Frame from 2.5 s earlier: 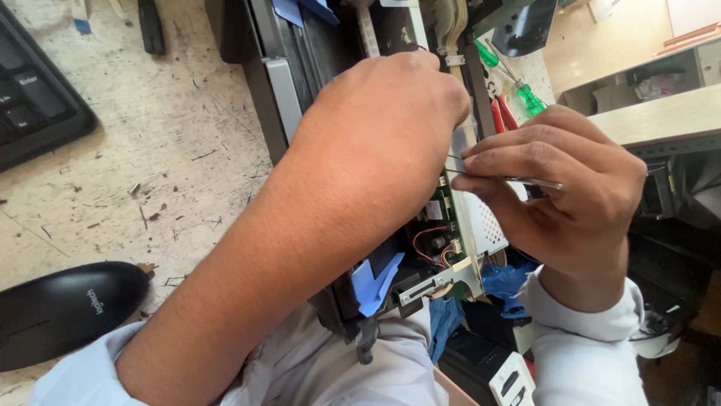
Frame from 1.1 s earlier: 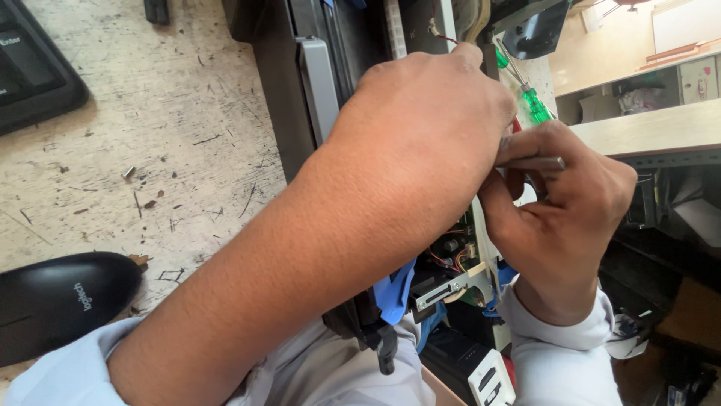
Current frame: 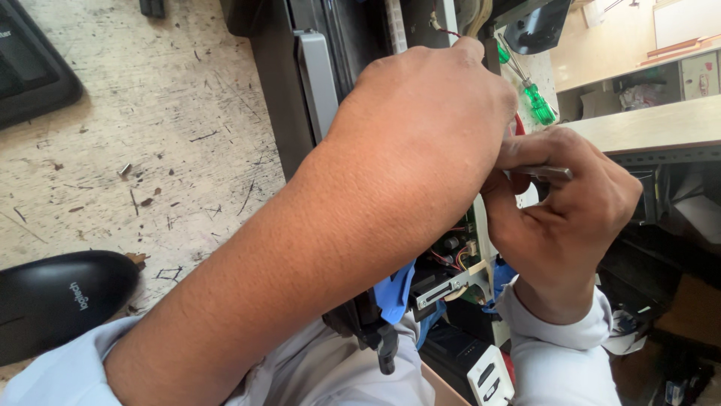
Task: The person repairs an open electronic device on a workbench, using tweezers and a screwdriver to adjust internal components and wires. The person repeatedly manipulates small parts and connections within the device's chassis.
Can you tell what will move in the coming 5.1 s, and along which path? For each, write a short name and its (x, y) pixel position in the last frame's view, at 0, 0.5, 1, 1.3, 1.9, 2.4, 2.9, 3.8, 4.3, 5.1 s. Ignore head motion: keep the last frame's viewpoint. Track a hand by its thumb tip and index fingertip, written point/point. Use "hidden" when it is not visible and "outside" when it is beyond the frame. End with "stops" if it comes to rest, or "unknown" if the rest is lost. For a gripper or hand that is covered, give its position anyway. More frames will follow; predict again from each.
metal tweezers: (532, 171) (532, 174) (533, 169) (533, 167) (523, 169) (529, 162) (524, 166) (520, 158) stops
left hand: (473, 148)/(463, 120) (476, 148)/(464, 124) (476, 143)/(467, 116) (475, 140)/(468, 112) (475, 145)/(468, 115) (473, 139)/(464, 112) (476, 144)/(471, 118) (472, 136)/(462, 108) (471, 135)/(459, 108) (469, 129)/(460, 107)

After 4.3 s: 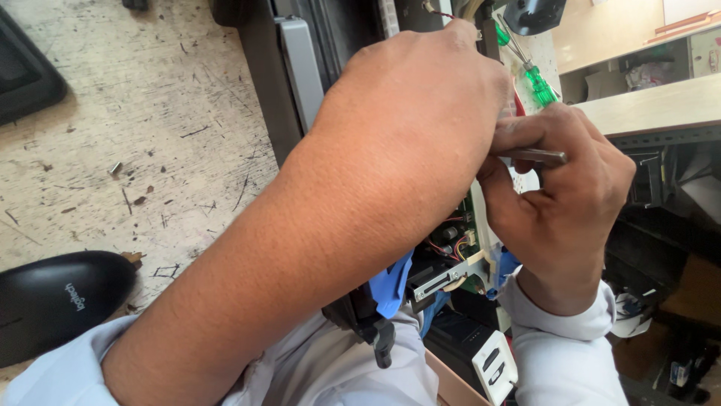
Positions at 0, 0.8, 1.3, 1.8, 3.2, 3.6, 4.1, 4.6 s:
metal tweezers: (523, 155) (522, 152) (502, 152) (514, 150) (521, 176) (512, 170) hidden hidden
left hand: (470, 126)/(458, 98) (468, 120)/(459, 96) (466, 119)/(466, 101) (479, 121)/(461, 101) (431, 159)/(489, 141) (421, 160)/(488, 145) (445, 137)/(483, 130) (421, 147)/(488, 138)
right hand: (481, 142)/(500, 143) (483, 144)/(495, 147) (471, 151)/(488, 147) (481, 142)/(496, 147) (495, 200)/(498, 182) (514, 182)/(520, 160) (491, 208)/(522, 215) (500, 203)/(498, 192)

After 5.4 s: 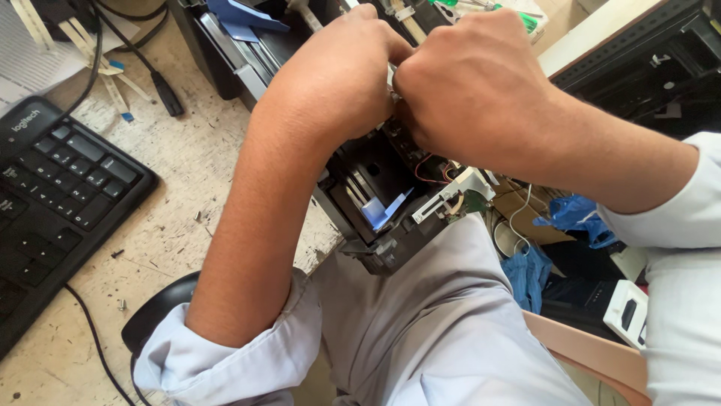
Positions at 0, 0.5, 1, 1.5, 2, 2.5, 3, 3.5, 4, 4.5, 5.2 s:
metal tweezers: hidden hidden hidden hidden (413, 81) (533, 71) (537, 60) (545, 53) (533, 52) (556, 62) (468, 130)
left hand: (371, 103)/(415, 64) (368, 100)/(417, 61) (365, 102)/(416, 61) (369, 98)/(416, 53) (379, 95)/(419, 53) (380, 101)/(422, 54) (388, 98)/(433, 59) (385, 95)/(432, 57) (387, 95)/(428, 56) (380, 96)/(426, 60) (375, 92)/(424, 55)
right hand: (427, 109)/(436, 96) (416, 107)/(429, 97) (418, 108)/(429, 100) (416, 112)/(430, 105) (443, 105)/(449, 99) (507, 91)/(535, 56) (534, 61)/(534, 52) (549, 46)/(541, 43) (533, 48)/(538, 42) (563, 59)/(629, 5) (452, 150)/(473, 124)

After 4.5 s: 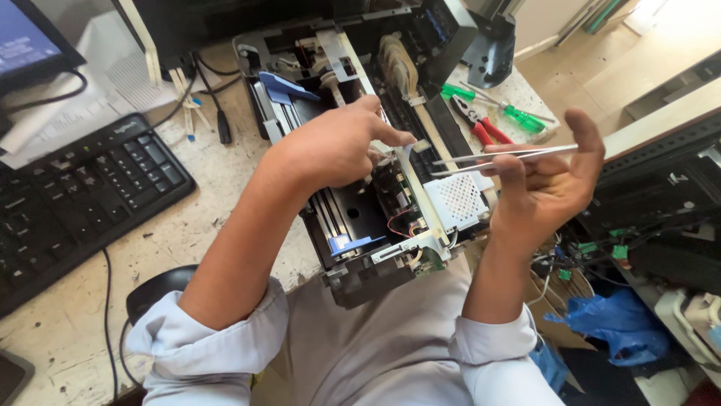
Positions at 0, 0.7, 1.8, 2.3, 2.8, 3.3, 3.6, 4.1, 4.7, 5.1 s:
metal tweezers: (504, 158) (422, 198) (455, 162) (437, 175) (419, 150) (426, 136) (423, 133) (434, 148) (418, 172) (413, 154)
left hand: (373, 162)/(416, 141) (370, 158)/(413, 137) (367, 162)/(411, 148) (371, 161)/(414, 145) (367, 164)/(415, 140) (359, 162)/(423, 128) (363, 167)/(411, 132) (362, 166)/(405, 145) stops
right hand: (504, 156)/(564, 124) (410, 212)/(425, 193) (446, 153)/(467, 148) (412, 182)/(432, 166) (390, 155)/(413, 149) (419, 123)/(442, 133) (408, 130)/(434, 134) (401, 162)/(422, 142) (408, 184)/(399, 169) (395, 162)/(417, 149)

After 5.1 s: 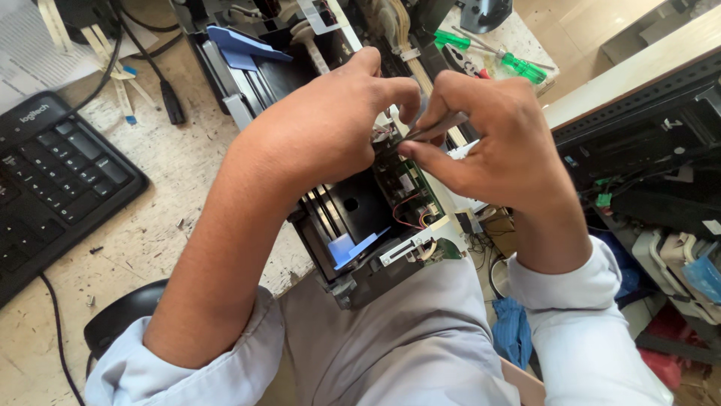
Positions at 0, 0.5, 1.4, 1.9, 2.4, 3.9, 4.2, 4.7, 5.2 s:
metal tweezers: (426, 133) (425, 131) (412, 138) (401, 143) (414, 133) (422, 136) (425, 140) (411, 146) hidden
left hand: (358, 146)/(409, 114) (355, 149)/(418, 105) (361, 147)/(405, 104) (363, 149)/(409, 105) (367, 148)/(401, 119) (366, 149)/(404, 114) (369, 152)/(408, 118) (369, 152)/(427, 106) (362, 149)/(420, 103)
right hand: (402, 144)/(431, 127) (401, 135)/(423, 128) (391, 142)/(408, 130) (384, 147)/(401, 135) (398, 140)/(418, 135) (408, 143)/(424, 132) (413, 145)/(428, 136) (407, 153)/(419, 136) (418, 164)/(418, 153)

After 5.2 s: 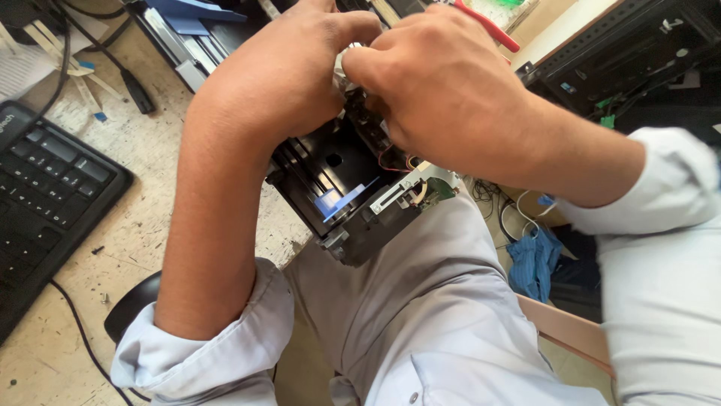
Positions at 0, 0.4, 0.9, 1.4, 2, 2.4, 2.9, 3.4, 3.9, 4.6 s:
left hand: (329, 98)/(380, 37) (327, 92)/(377, 41) (322, 104)/(388, 28) (346, 100)/(374, 37) (335, 89)/(359, 46) (324, 89)/(365, 42) (326, 91)/(370, 33) (330, 87)/(369, 35) (330, 93)/(370, 36) (341, 88)/(378, 33)
right hand: (386, 103)/(382, 89) (390, 100)/(389, 82) (392, 101)/(401, 92) (372, 96)/(365, 68) (378, 88)/(376, 73) (384, 91)/(380, 78) (378, 103)/(373, 91) (384, 91)/(376, 81) (395, 96)/(387, 85) (397, 97)/(393, 90)

